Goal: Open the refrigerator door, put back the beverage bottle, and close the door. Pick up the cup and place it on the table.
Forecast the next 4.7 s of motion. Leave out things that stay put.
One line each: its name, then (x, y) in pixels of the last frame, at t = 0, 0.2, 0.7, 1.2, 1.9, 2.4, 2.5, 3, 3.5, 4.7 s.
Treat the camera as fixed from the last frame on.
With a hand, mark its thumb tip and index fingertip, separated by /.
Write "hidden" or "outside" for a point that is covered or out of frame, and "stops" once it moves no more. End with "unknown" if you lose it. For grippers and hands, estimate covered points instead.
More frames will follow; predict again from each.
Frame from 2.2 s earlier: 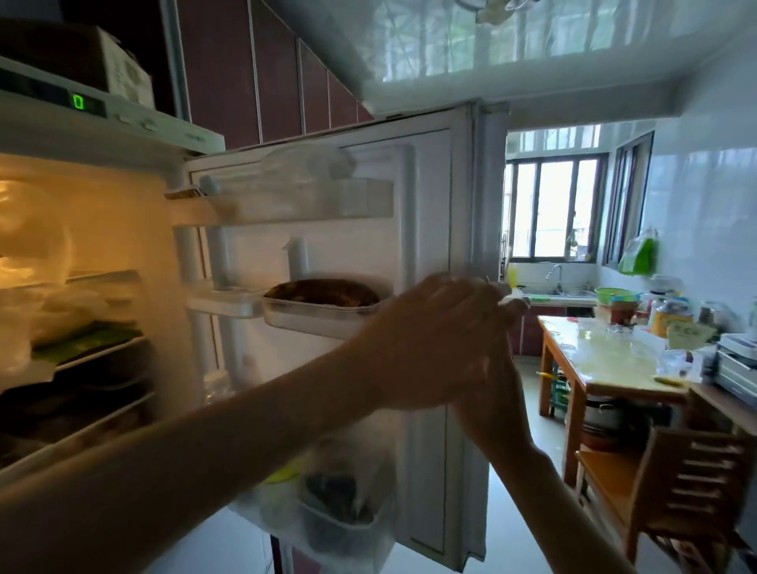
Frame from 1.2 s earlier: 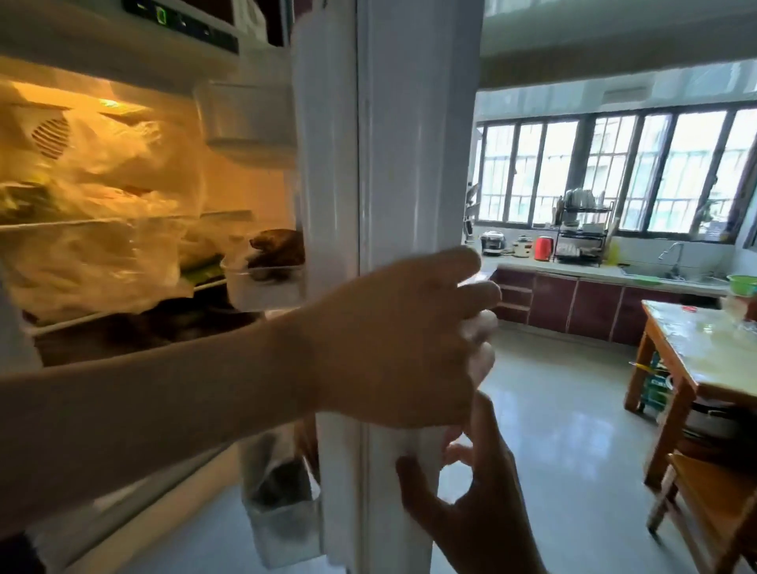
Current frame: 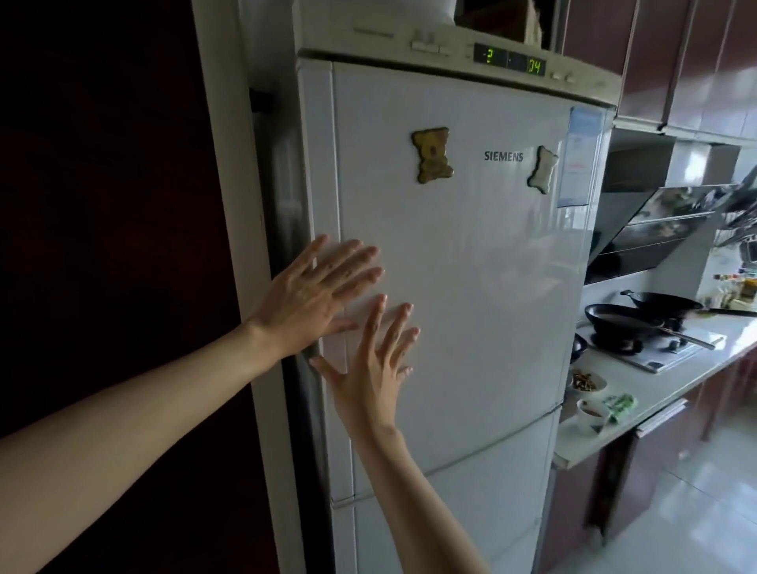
white upper refrigerator door: (455, 278) (452, 279) (591, 346) stops
white cup of tea: (593, 414) (593, 414) (593, 414) (593, 414) (593, 414) (593, 414) (593, 414) (599, 410) (726, 415) outside
left hand: (364, 320)/(376, 259) (358, 316)/(370, 258) (543, 506)/(508, 475) (664, 519)/(635, 483) (639, 437)/(614, 419) (615, 419)/(585, 397) (605, 417)/(579, 395) (607, 413)/(586, 388) (726, 412)/(717, 392) outside
right hand: (311, 355)/(385, 299) (318, 368)/(379, 302) (610, 541)/(599, 525) (696, 542)/(696, 525) (664, 447)/(667, 432) (615, 417)/(609, 388) (609, 419)/(604, 390) (607, 416)/(597, 400) (722, 417)/(730, 402) outside

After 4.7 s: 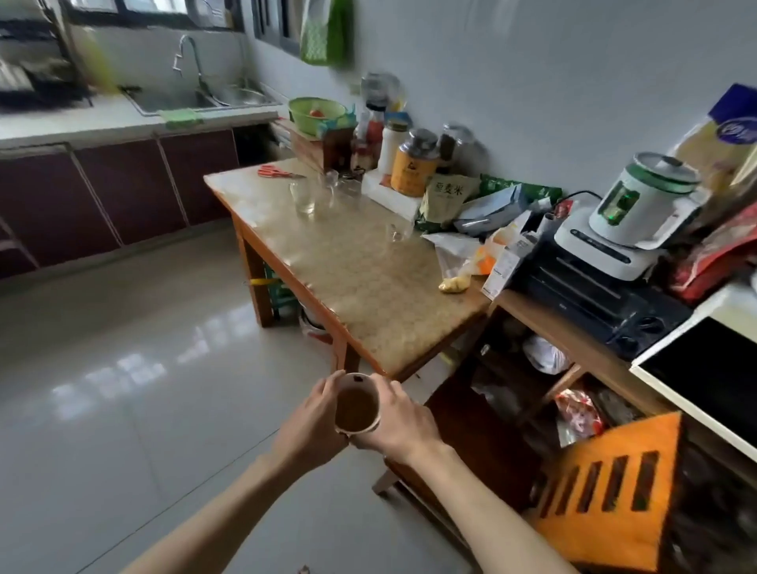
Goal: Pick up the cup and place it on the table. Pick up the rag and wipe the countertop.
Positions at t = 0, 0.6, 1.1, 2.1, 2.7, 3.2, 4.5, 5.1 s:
white cup of tea: (356, 405) (394, 301) (391, 290) hidden hidden hidden hidden hidden
left hand: (358, 437)/(356, 380) (390, 313)/(392, 284) (392, 296)/(383, 271) (226, 466)/(180, 469) unknown
right hand: (346, 437)/(366, 378) (387, 311)/(401, 286) (391, 298)/(398, 277) (230, 457)/(214, 447) outside unknown

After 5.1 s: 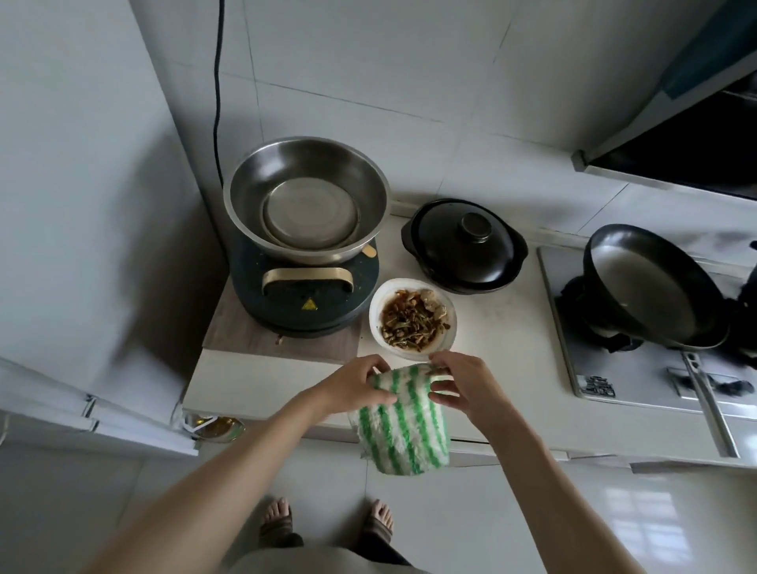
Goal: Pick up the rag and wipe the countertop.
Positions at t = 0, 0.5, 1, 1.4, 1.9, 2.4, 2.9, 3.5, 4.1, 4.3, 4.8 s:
green and white striped rag: (402, 419) (405, 396) (398, 402) (244, 389) (243, 387) (430, 407) (327, 405) (253, 388) (466, 409) (413, 412) (246, 386)
left hand: (396, 401)/(392, 384) (361, 413)/(370, 384) (227, 440)/(200, 389) (204, 439)/(166, 389) (224, 408)/(216, 375) (415, 452)/(415, 400) (311, 474)/(298, 409) (265, 441)/(235, 387) (442, 462)/(448, 397) (387, 461)/(391, 400) (227, 439)/(213, 391)
right hand: (434, 363)/(425, 367) (406, 419)/(408, 391) (369, 412)/(378, 382) (222, 416)/(223, 380) (224, 410)/(226, 372) (411, 424)/(422, 392) (305, 427)/(309, 394) (244, 408)/(237, 382) (450, 427)/(456, 392) (387, 437)/(401, 398) (217, 444)/(218, 379)

